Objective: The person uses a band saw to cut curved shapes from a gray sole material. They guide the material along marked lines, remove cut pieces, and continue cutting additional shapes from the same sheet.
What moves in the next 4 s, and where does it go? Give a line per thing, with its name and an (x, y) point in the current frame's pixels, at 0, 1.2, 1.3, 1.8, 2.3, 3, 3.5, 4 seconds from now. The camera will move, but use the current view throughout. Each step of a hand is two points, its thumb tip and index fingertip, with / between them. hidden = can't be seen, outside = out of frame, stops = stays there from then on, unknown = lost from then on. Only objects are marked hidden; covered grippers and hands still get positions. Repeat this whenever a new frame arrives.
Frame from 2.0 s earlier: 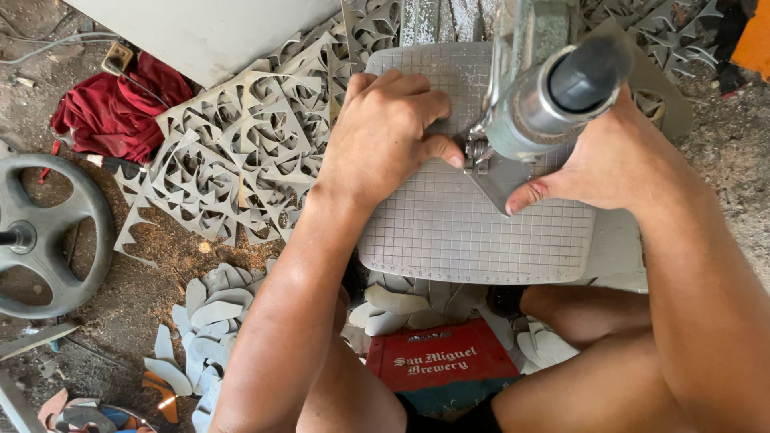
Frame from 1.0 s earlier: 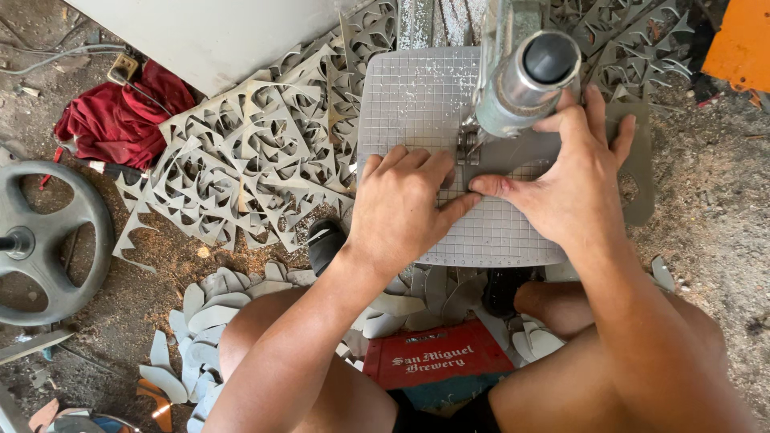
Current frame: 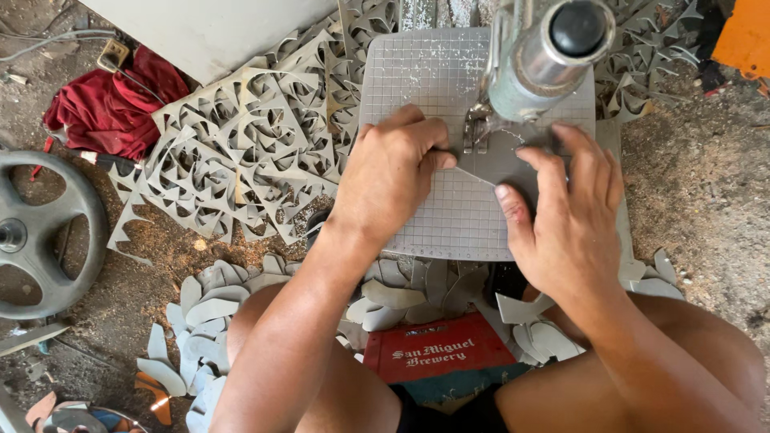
curved gray sole piece: (541, 180) (536, 177) (539, 176) (576, 36) (472, 305) hidden hidden hidden
thin gray scrap offcut: hidden hidden hidden (425, 80) (408, 108) hidden hidden hidden
left hand: (456, 160)/(441, 148) (455, 134)/(464, 109) (450, 136)/(462, 114) (407, 122)/(420, 105) (403, 124)/(390, 81) (254, 152)/(221, 148) (293, 181)/(255, 152) (453, 349)/(498, 304)
right hand: (502, 192)/(528, 150) (503, 160)/(538, 102) (504, 157)/(533, 103) (593, 48)/(595, 59) (565, 278)/(548, 264) (537, 255)/(540, 255) unknown

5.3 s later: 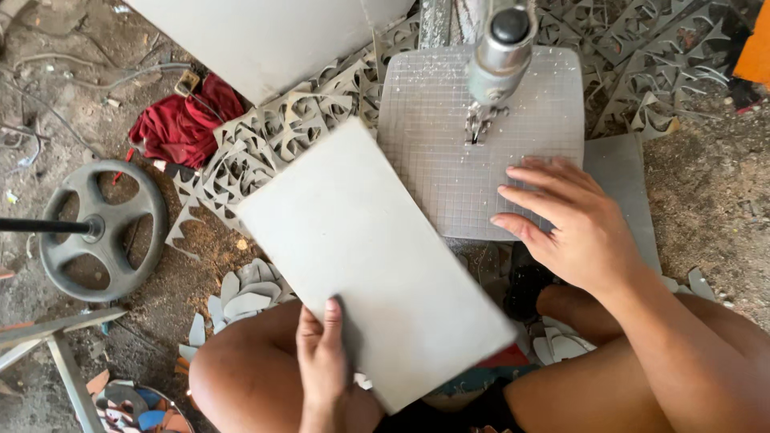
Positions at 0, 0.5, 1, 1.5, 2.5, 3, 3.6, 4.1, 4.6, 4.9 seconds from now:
large rectangular gray sheet: (371, 262) (346, 230) (360, 223) (383, 241) (359, 174) (356, 166) (359, 137) (357, 116) stops
left hand: (333, 299)/(341, 290) (355, 282)/(337, 269) (435, 258)/(444, 210) (461, 255)/(471, 209) (476, 236)/(438, 150) (469, 237)/(429, 143) (462, 227)/(443, 124) (445, 226)/(446, 121) (450, 225)/(446, 120) (451, 219)/(446, 113)
right hand: (496, 222)/(503, 189) (471, 252)/(467, 206) (497, 242)/(491, 195) (530, 249)/(508, 194) (485, 229)/(482, 180) (483, 239)/(503, 129) (478, 225)/(515, 132) (467, 231)/(509, 157) (469, 232)/(505, 131) (470, 223)/(499, 129)

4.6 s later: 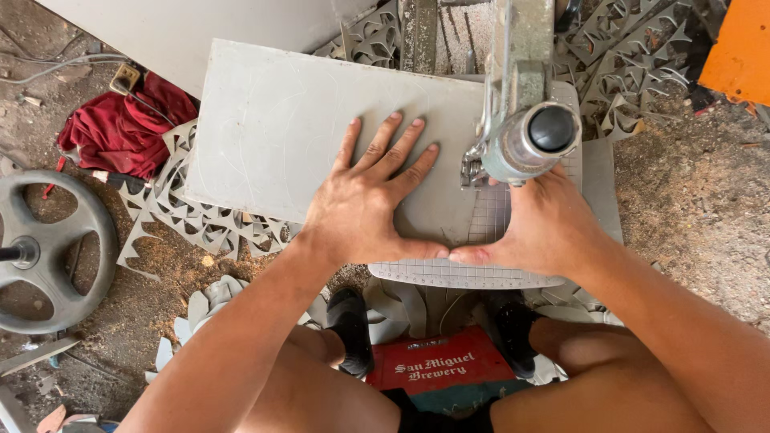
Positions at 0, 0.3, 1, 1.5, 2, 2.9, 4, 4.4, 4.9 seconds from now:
large rectangular gray sheet: (339, 142) (340, 140) (341, 127) (341, 120) (341, 115) (329, 162) (326, 157) (324, 175) (329, 215)
left hand: (442, 257)/(435, 147) (442, 251)/(434, 139) (445, 240)/(433, 125) (447, 233)/(431, 118) (449, 226)/(429, 112) (446, 235)/(433, 151) (430, 225)/(432, 156) (442, 220)/(431, 152) (456, 215)/(425, 156)
right hand: (461, 261)/(494, 156) (461, 253)/(489, 154) (460, 243)/(482, 148) (458, 236)/(481, 156) (460, 230)/(482, 160) (472, 229)/(471, 95) (472, 217)/(463, 104) (477, 210)/(464, 103) (510, 165)/(500, 139)

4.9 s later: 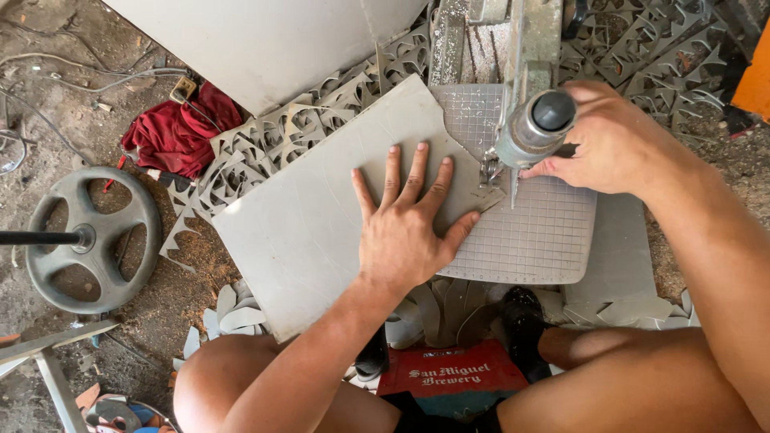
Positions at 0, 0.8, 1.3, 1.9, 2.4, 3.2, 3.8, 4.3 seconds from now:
large rectangular gray sheet: (355, 210) (357, 223) (357, 225) (363, 237) (422, 296) (550, 312) (561, 303) (559, 288)
left hand: (475, 216)/(447, 160) (481, 211)/(444, 159) (484, 200)/(443, 152) (479, 214)/(443, 158) (430, 264)/(377, 207) (479, 273)/(472, 215) (476, 255)/(474, 238) (473, 236)/(469, 229)
right hand: (530, 173)/(521, 148) (517, 225)/(506, 184) (511, 213)/(514, 174) (514, 203)/(515, 166) (516, 193)/(541, 165) (586, 237)/(606, 261) (599, 221)/(616, 252) (597, 209)/(615, 242)

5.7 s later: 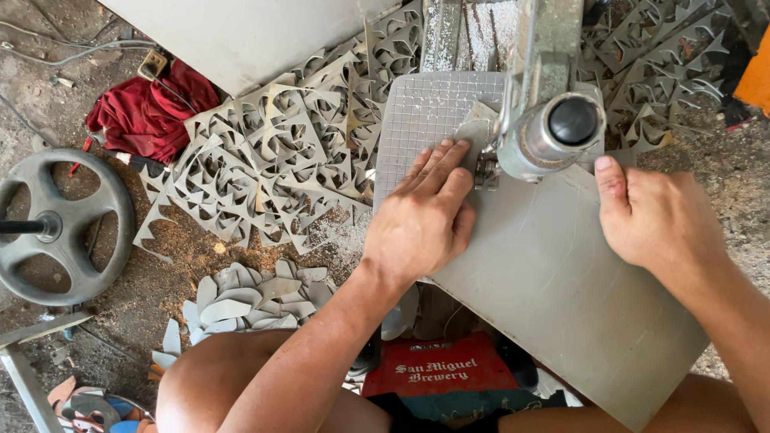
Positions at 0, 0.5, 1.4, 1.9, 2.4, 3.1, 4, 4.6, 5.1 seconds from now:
large rectangular gray sheet: (556, 255) (574, 232) (593, 207) (590, 191) (593, 176) (585, 143) (572, 93) (558, 80) (516, 74)
left hand: (460, 200)/(460, 179) (466, 199)/(462, 176) (453, 263)/(451, 196) (464, 264)/(454, 188) (469, 242)/(458, 166) (473, 214)/(463, 138) (486, 203)/(464, 129) (490, 194)/(465, 121) (454, 231)/(461, 135)
right hand: (604, 170)/(626, 211) (603, 128)/(622, 159) (508, 287)/(532, 214) (516, 280)/(538, 201) (514, 265)/(545, 182) (522, 232)/(553, 139) (540, 209)/(560, 128) (550, 168)/(570, 112) (573, 126)/(581, 107)

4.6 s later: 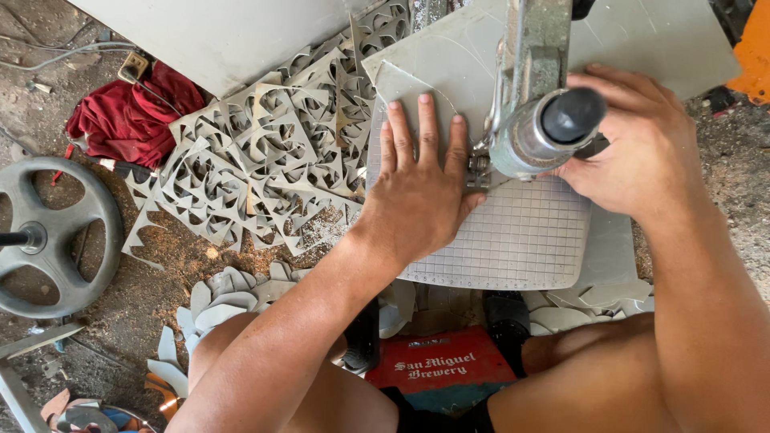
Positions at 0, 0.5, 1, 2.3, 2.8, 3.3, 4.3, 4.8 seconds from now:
large rectangular gray sheet: (547, 72) (505, 67) (480, 62) (435, 67) (409, 72) (359, 97) (333, 126) (335, 123)
left hand: (483, 190)/(456, 116) (448, 227)/(452, 130) (447, 204)/(455, 131) (455, 206)/(425, 142) (447, 218)/(410, 145) (440, 220)/(433, 168) (453, 222)/(456, 177) (454, 210)/(454, 165)
right hand: (542, 160)/(560, 104) (563, 118)/(571, 98) (571, 96)/(575, 84) (526, 30)/(526, 12) (457, 82)/(490, 33) (496, 123)/(493, 68) (497, 233)/(496, 191) (497, 215)/(497, 178)

